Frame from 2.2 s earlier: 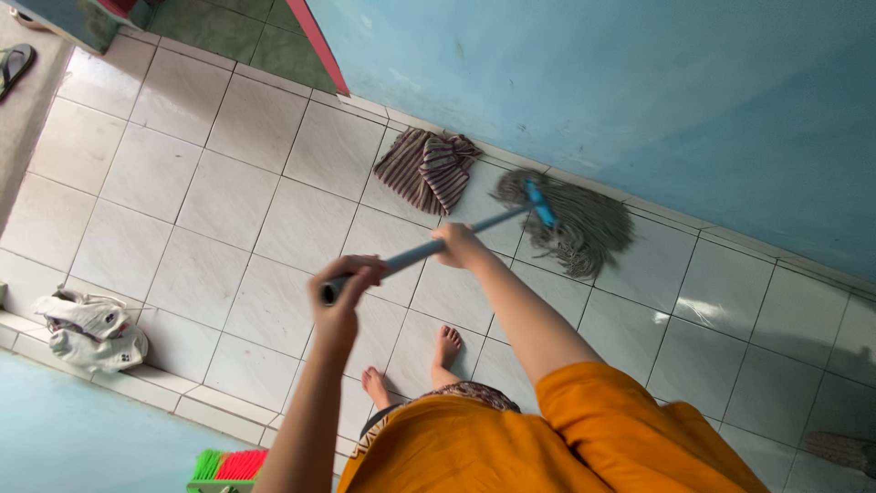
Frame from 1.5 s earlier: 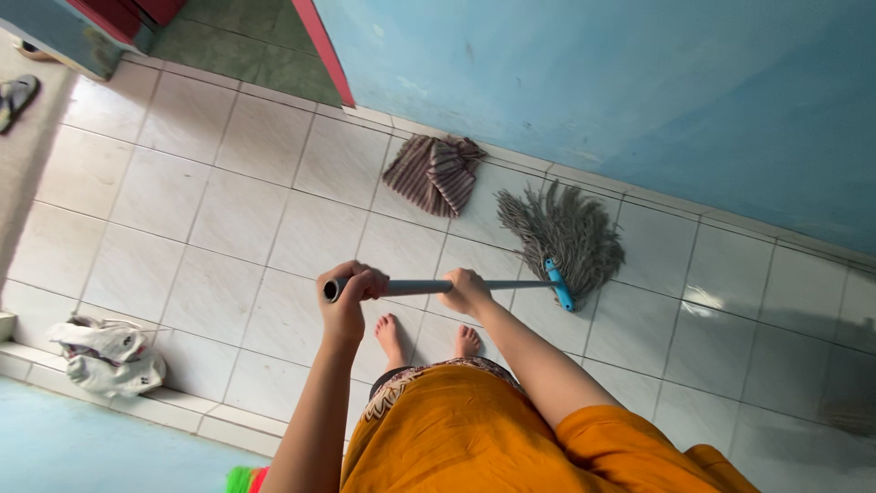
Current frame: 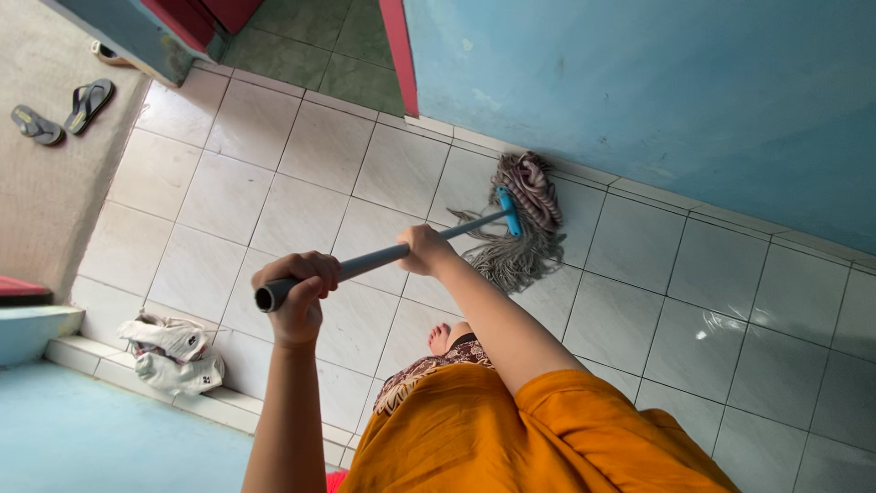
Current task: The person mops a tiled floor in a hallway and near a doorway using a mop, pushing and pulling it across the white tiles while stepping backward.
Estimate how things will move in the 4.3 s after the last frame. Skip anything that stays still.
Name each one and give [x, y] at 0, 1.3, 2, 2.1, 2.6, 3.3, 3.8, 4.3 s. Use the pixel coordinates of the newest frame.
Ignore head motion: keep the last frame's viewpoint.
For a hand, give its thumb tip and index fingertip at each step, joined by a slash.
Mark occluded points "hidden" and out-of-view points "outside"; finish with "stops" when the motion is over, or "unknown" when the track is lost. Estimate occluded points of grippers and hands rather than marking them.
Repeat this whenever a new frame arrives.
grey string mop with blue clamp: [463, 229] [376, 232] [566, 232] [560, 232] [388, 199] [548, 226] [519, 213] [385, 196]
striped maroon cloth: [534, 189] [558, 208] [699, 238] [698, 237] [669, 240] stops
left hand: [315, 282]/[308, 295] [175, 331]/[175, 345] [444, 265]/[443, 270] [433, 264]/[433, 270] [229, 302]/[239, 310] [424, 241]/[425, 249] [375, 252]/[379, 257] [275, 327]/[282, 337]
right hand: [402, 254]/[405, 255] [308, 279]/[319, 283] [496, 256]/[498, 257] [491, 254]/[492, 256] [337, 248]/[341, 248] [471, 241]/[477, 245] [449, 241]/[450, 243] [341, 255]/[348, 253]

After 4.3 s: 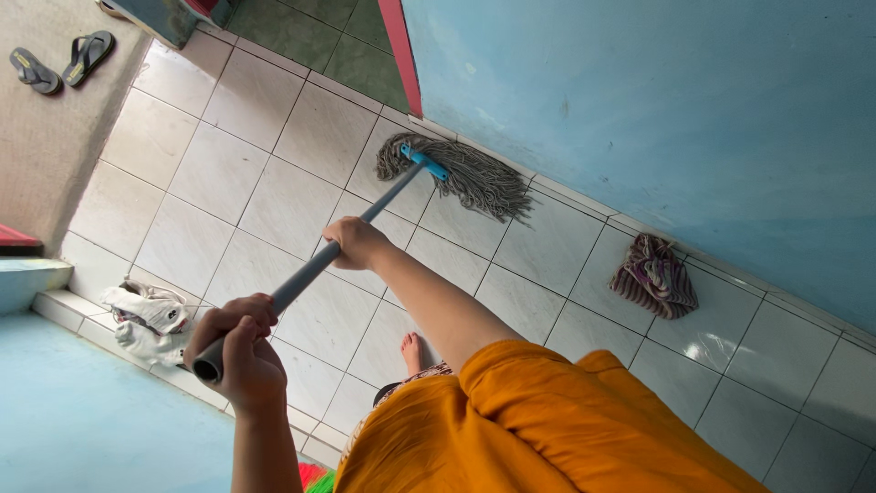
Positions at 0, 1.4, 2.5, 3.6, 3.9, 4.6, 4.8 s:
grey string mop with blue clamp: [383, 201] [461, 188] [460, 190] [333, 163] [334, 170] [542, 252] [517, 236]
left hand: [246, 324]/[252, 335] [179, 191]/[189, 210] [298, 196]/[293, 204] [127, 241]/[137, 247] [99, 225]/[110, 244] [416, 241]/[412, 244] [385, 225]/[382, 231]
right hand: [335, 249]/[341, 248] [375, 215]/[385, 215] [401, 213]/[408, 216] [286, 215]/[291, 213] [278, 212]/[286, 216] [480, 255]/[484, 261] [459, 246]/[465, 253]

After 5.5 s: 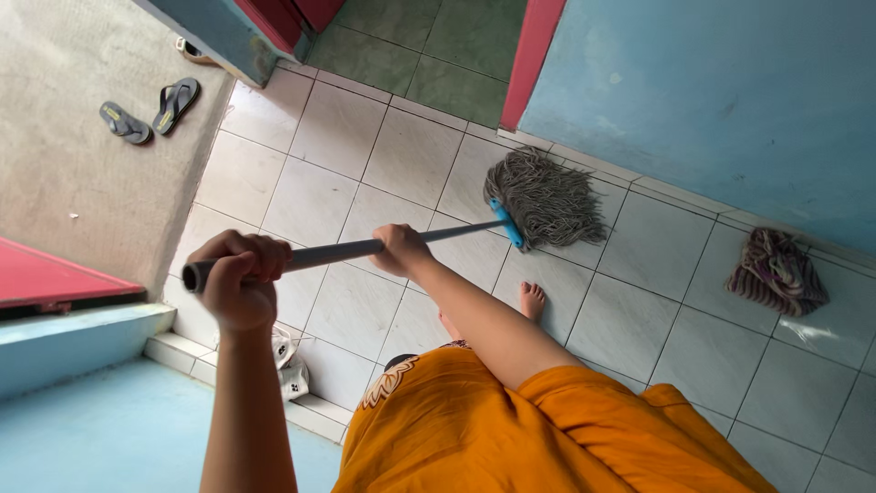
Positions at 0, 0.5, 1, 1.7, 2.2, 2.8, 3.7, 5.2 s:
grey string mop with blue clamp: [445, 233] [602, 265] [615, 262] [563, 245] [667, 260] [729, 323] [636, 247] [671, 221]
left hand: [244, 262]/[243, 277] [489, 247]/[482, 254] [507, 254]/[505, 259] [411, 204]/[406, 216] [580, 227]/[578, 234] [669, 300]/[672, 301] [560, 159]/[552, 171] [637, 67]/[631, 75]
right hand: [376, 249]/[383, 254] [527, 255]/[531, 264] [536, 255]/[538, 261] [463, 229]/[467, 237] [562, 235]/[566, 240] [631, 291]/[631, 295] [536, 212]/[536, 221] [588, 169]/[582, 175]

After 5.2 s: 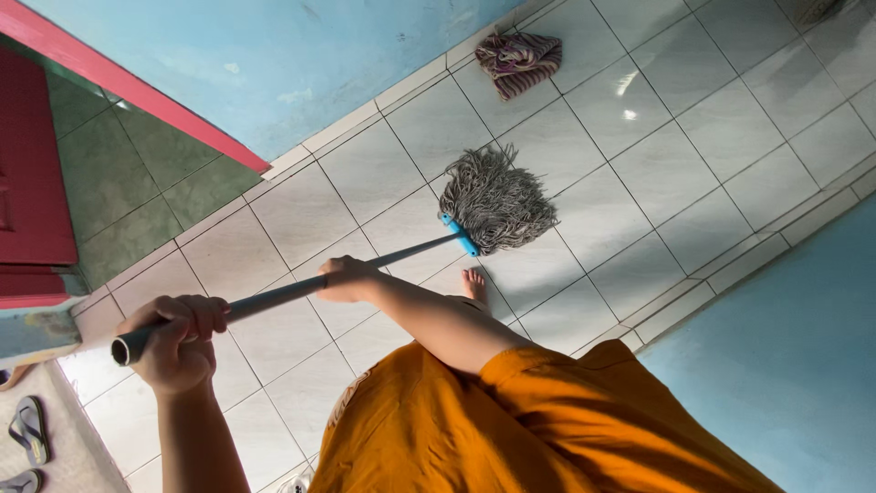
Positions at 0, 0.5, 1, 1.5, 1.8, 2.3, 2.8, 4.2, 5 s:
grey string mop with blue clamp: [397, 256] [492, 223] [569, 186] [488, 235] [462, 262] [577, 225] [603, 206] [592, 212] [459, 213]
left hand: [181, 325]/[185, 336] [347, 281]/[348, 287] [501, 261]/[500, 263] [360, 313]/[368, 311] [288, 337]/[290, 346] [490, 315]/[492, 323] [553, 291]/[558, 288] [523, 288]/[524, 293] [338, 279]/[346, 273]
right hand: [324, 290]/[331, 290] [421, 251]/[428, 255] [509, 230]/[515, 228] [419, 272]/[428, 272] [385, 296]/[390, 299] [505, 271]/[513, 271] [548, 251]/[554, 249] [528, 253]/[535, 252] [407, 252]/[410, 252]

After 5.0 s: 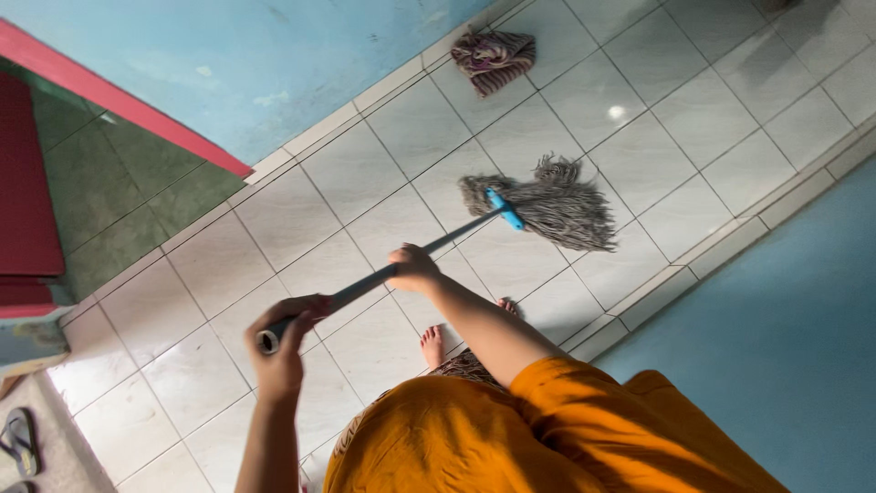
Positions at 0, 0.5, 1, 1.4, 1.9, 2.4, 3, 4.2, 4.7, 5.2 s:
grey string mop with blue clamp: [443, 241] [386, 251] [467, 288] [452, 258] [493, 228] [496, 247] [452, 250] [491, 271] [495, 266] [499, 286]
left hand: [307, 315]/[315, 309] [165, 329]/[178, 335] [313, 285]/[317, 289] [294, 289]/[300, 294] [388, 301]/[386, 306] [375, 277]/[373, 282] [283, 207]/[285, 215] [359, 278]/[357, 279] [358, 278]/[367, 280] [329, 333]/[331, 351]
right hand: [394, 272]/[396, 271] [318, 278]/[324, 278] [406, 272]/[410, 278] [393, 263]/[398, 263] [441, 253]/[446, 254] [439, 257]/[443, 259] [382, 237]/[388, 240] [430, 274]/[434, 274] [429, 268]/[432, 270] [418, 300]/[421, 295]

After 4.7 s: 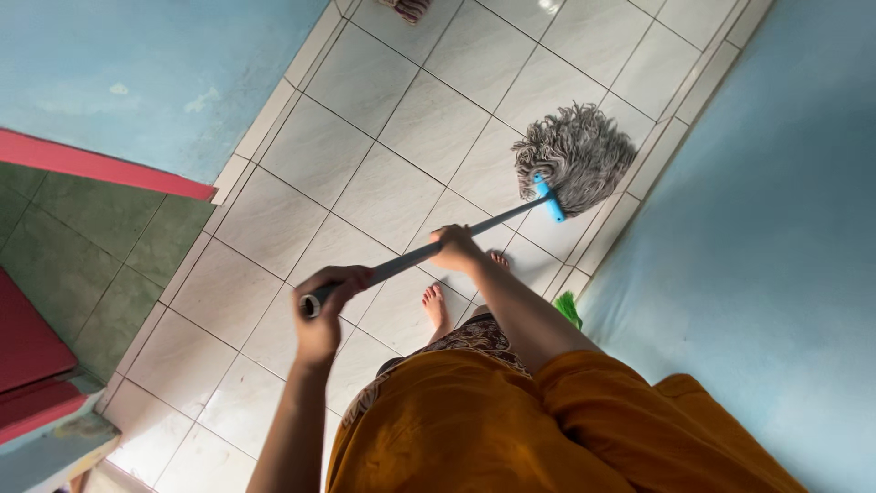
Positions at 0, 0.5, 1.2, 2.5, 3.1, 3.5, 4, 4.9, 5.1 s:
grey string mop with blue clamp: [493, 222] [503, 240] [642, 147] [505, 259] [637, 210] [631, 212] [506, 231] [699, 147] [694, 143]
left hand: [351, 288]/[361, 286] [336, 355]/[347, 372] [590, 246]/[595, 251] [386, 405]/[397, 415] [542, 275]/[550, 277] [534, 276]/[534, 282] [358, 359]/[366, 371] [635, 222]/[635, 232] [638, 217]/[639, 226]
right hand: [432, 251]/[436, 251] [432, 286]/[434, 280] [584, 212]/[582, 195] [448, 309]/[455, 305] [558, 243]/[568, 245] [555, 246]/[562, 248] [434, 282]/[443, 282] [615, 203]/[622, 199] [611, 204]/[619, 197]

